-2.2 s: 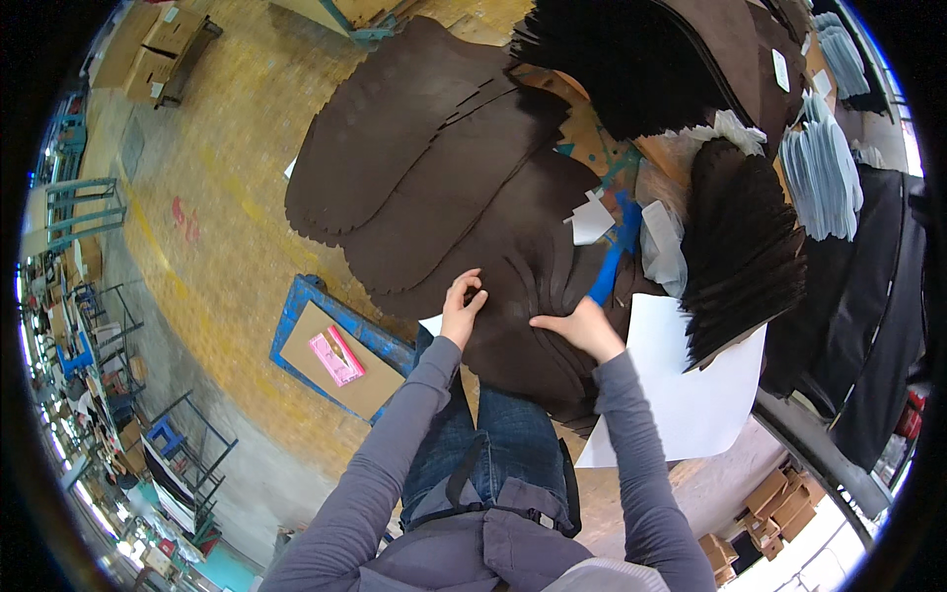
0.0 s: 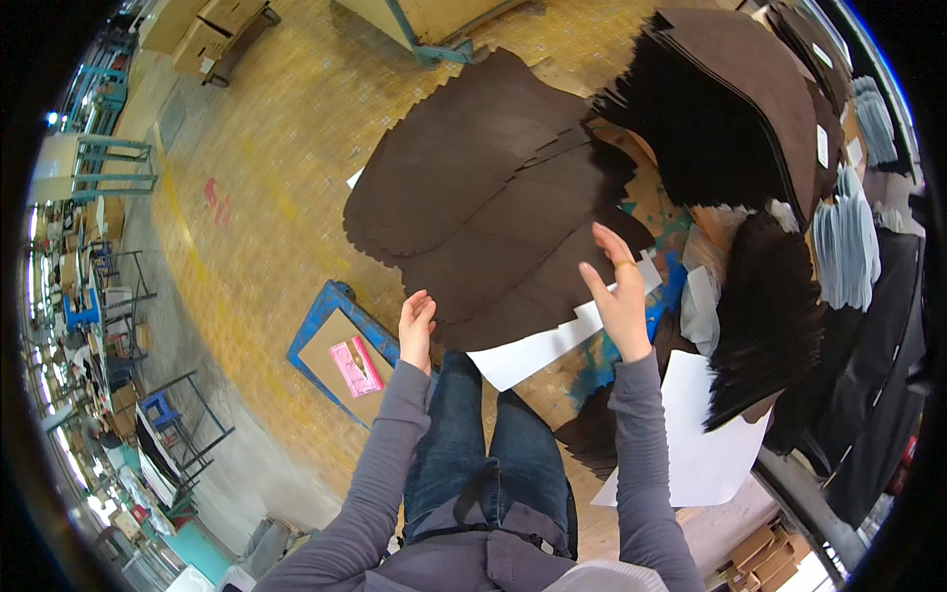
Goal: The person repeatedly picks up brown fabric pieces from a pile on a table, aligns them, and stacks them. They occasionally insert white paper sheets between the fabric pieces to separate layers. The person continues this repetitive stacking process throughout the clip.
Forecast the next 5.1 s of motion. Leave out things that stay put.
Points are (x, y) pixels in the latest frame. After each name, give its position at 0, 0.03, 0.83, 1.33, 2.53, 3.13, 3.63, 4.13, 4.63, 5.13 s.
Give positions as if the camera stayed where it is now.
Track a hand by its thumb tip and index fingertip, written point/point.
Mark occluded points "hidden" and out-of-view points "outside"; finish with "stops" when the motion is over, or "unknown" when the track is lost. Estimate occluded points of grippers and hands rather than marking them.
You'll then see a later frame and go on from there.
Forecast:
bunch of brown fabric pieces: (451, 148) (451, 148) (464, 155) (465, 154) (604, 322) (532, 321) stops
bunch of brown fabric pieces: (518, 229) (518, 229) (518, 229) (518, 229) (518, 229) (505, 263) (516, 237) (525, 205) (548, 246) (608, 369)
left hand: (430, 302)/(424, 291) (427, 300)/(421, 288) (400, 216)/(388, 210) (406, 203)/(402, 199) (505, 311)/(518, 275) (431, 270)/(408, 255) (462, 246)/(448, 237) (470, 214)/(462, 209) (483, 234)/(482, 212) (491, 316)/(526, 317)
right hand: (594, 271)/(607, 235) (580, 259)/(591, 221) (528, 75)/(555, 73) (522, 76)/(556, 85) (626, 361)/(661, 335) (592, 248)/(616, 235) (558, 127)/(590, 126) (556, 152)/(584, 134) (555, 307)/(580, 285) (630, 387)/(657, 359)

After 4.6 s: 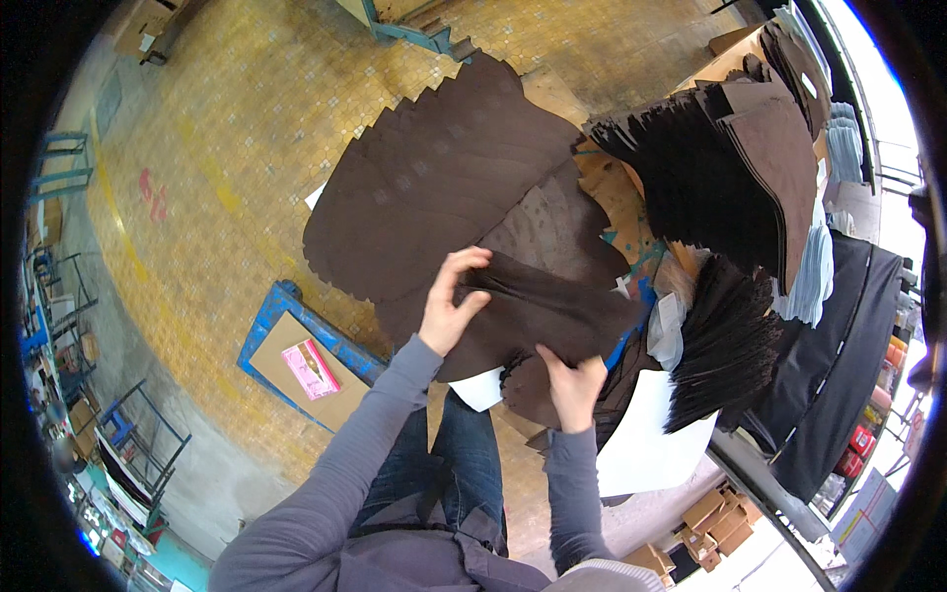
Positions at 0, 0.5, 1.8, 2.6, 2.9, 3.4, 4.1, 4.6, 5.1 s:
bunch of brown fabric pieces: (550, 306) (596, 411) (547, 407) (547, 407) (547, 407) hidden hidden hidden hidden
bunch of brown fabric pieces: (540, 229) (540, 229) (529, 306) (665, 487) (654, 514) (555, 380) (533, 388) stops
bunch of brown fabric pieces: (429, 163) (429, 163) (429, 163) (429, 163) (429, 163) (429, 163) (416, 173) (445, 182) (455, 168)
left hand: (480, 288)/(476, 259) (489, 370)/(517, 363) (497, 276)/(491, 268) (588, 471)/(640, 451) (612, 542)/(636, 508) (487, 410)/(480, 392) (352, 256)/(330, 245) (376, 246)/(355, 233) (401, 235)/(385, 221)
right hand: (546, 353)/(570, 331) (608, 416)/(630, 387) (561, 312)/(579, 270) (690, 421)/(694, 411) (672, 456)/(677, 434) (535, 391)/(585, 359) (506, 180)/(513, 151) (510, 103)/(539, 89) (494, 99)/(521, 85)

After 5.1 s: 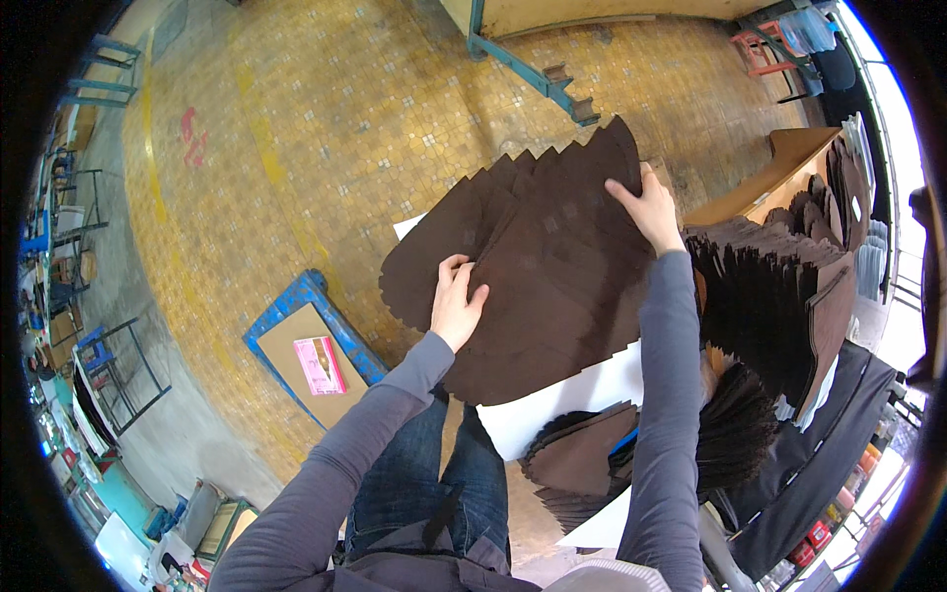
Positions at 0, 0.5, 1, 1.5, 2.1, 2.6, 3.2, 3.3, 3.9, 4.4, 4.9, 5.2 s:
bunch of brown fabric pieces: (555, 237) (572, 311) (658, 481) (593, 460) (567, 472) (567, 472) (567, 472) (567, 472) hidden hidden hidden hidden
bunch of brown fabric pieces: (533, 355) (533, 355) (533, 355) (533, 355) (547, 326) (535, 362) (667, 516) (632, 489) (578, 460) stops
bunch of brown fabric pieces: hidden (513, 229) (513, 229) (513, 229) (513, 229) (513, 229) (513, 229) (513, 229) (529, 236) (527, 235) (513, 279) (524, 298)
left hand: (485, 288)/(470, 267) (531, 306)/(529, 291) (579, 476)/(597, 409) (492, 407)/(491, 391) (462, 352)/(449, 330) (492, 347)/(490, 330) (597, 571)/(641, 518) (566, 491)/(593, 449) (410, 258)/(391, 245) (441, 269)/(429, 248) (468, 273)/(462, 246) (469, 286)/(419, 260)
right hand: (613, 183)/(634, 172) (567, 331)/(597, 301) (678, 467)/(687, 442) (612, 465)/(649, 445) (634, 260)/(649, 256) (555, 369)/(576, 345) (675, 509)/(681, 488) (661, 496)/(677, 483) (631, 234)/(644, 222) (622, 208)/(624, 204) (531, 310)/(541, 288) (545, 352)/(558, 320)

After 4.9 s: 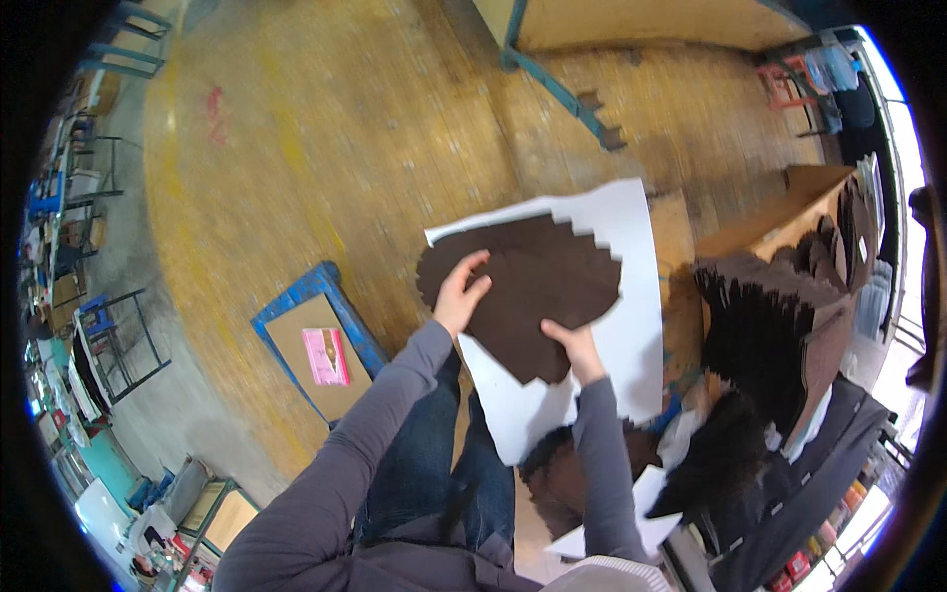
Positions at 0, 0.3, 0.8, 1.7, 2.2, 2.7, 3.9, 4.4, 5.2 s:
stack of brown fabric pieces: hidden hidden hidden hidden (579, 469) (570, 479) (604, 468) (604, 446) (577, 430)
bunch of brown fabric pieces: (525, 292) (536, 316) (688, 455) (629, 526) hidden hidden hidden hidden hidden
left hand: (483, 282)/(480, 256) (485, 296)/(438, 266) (614, 494)/(630, 430) (570, 543)/(576, 519) (536, 489)/(518, 474) (541, 491)/(528, 475) (576, 471)/(578, 448) (550, 427)/(574, 417) (551, 436)/(572, 392)
right hand: (541, 323)/(551, 302) (549, 363)/(564, 334) (659, 422)/(680, 387) (635, 522)/(643, 492) (613, 431)/(626, 411) (564, 475)/(561, 454) (627, 450)/(678, 413) (600, 462)/(645, 425) (567, 421)/(592, 400)

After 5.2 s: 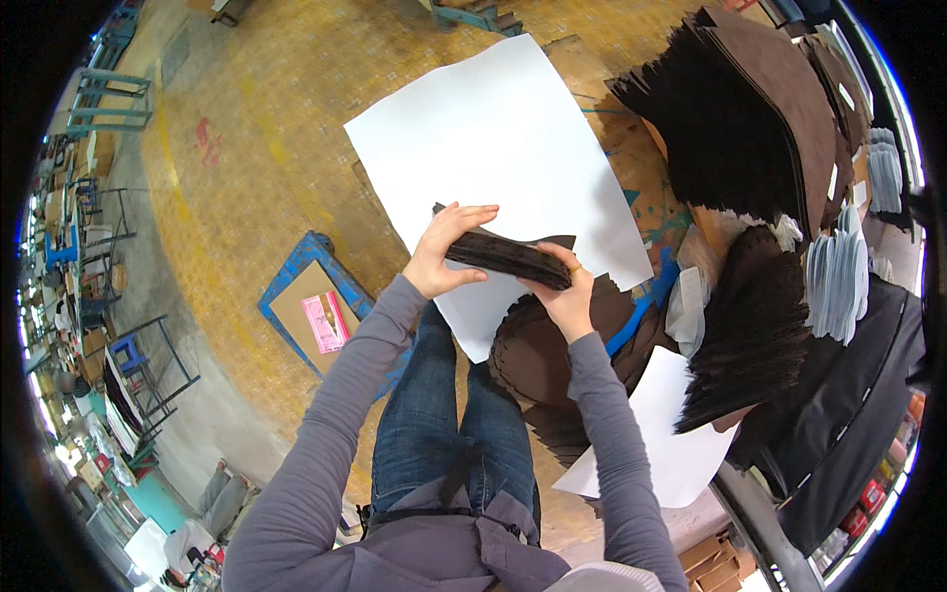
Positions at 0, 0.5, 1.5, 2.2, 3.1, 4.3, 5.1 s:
stack of brown fabric pieces: (506, 253) (527, 267) (507, 237) (522, 230) (532, 258) (493, 140) (487, 146)
stack of brown fabric pieces: (533, 352) (533, 352) (533, 352) (533, 352) (533, 352) (533, 352) (555, 348)
left hand: (489, 280)/(493, 214) (496, 232)/(474, 175) (490, 261)/(478, 218) (492, 265)/(477, 223) (430, 254)/(442, 215) (454, 161)/(432, 156) (530, 384)/(530, 390)
right hand: (522, 277)/(540, 240) (690, 298)/(680, 245) (632, 244)/(631, 224) (446, 260)/(489, 193) (570, 274)/(603, 246) (527, 163)/(553, 152) (572, 336)/(561, 296)

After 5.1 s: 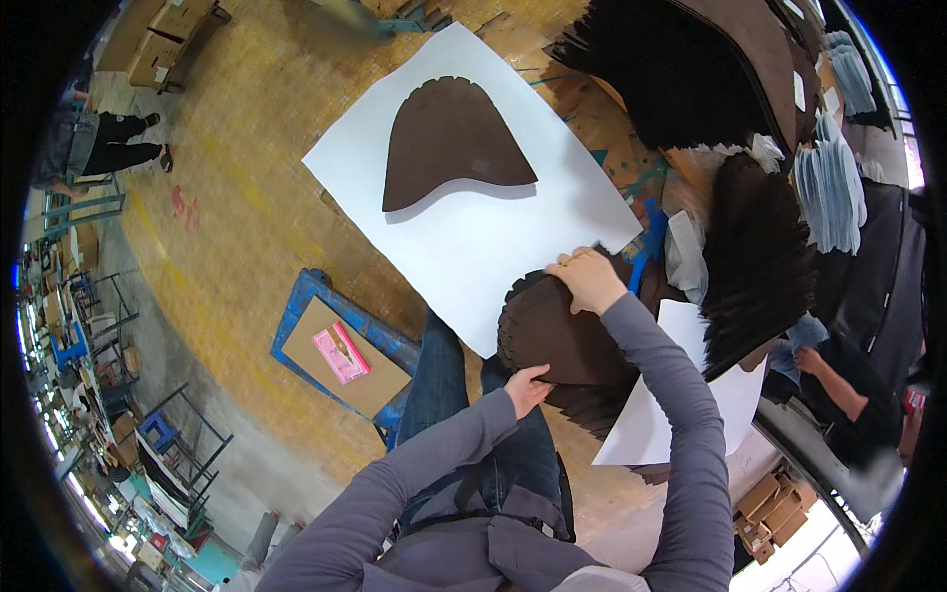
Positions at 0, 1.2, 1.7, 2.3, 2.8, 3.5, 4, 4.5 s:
stack of brown fabric pieces: (559, 326) (539, 317) (604, 254) (710, 253) (641, 347) (556, 314) (595, 259) (599, 265)
left hand: (547, 366)/(549, 372) (537, 333)/(530, 333) (577, 317)/(567, 281) (623, 428)/(610, 296) (587, 403)/(547, 313) (518, 386)/(473, 296) (369, 356)/(374, 353) (367, 354)/(374, 350)
right hand: (576, 309)/(557, 272) (576, 314)/(576, 278) (629, 302)/(626, 258) (774, 335)/(734, 271) (698, 318)/(663, 271) (639, 309)/(614, 273) (621, 260)/(628, 259) (553, 196)/(578, 196)

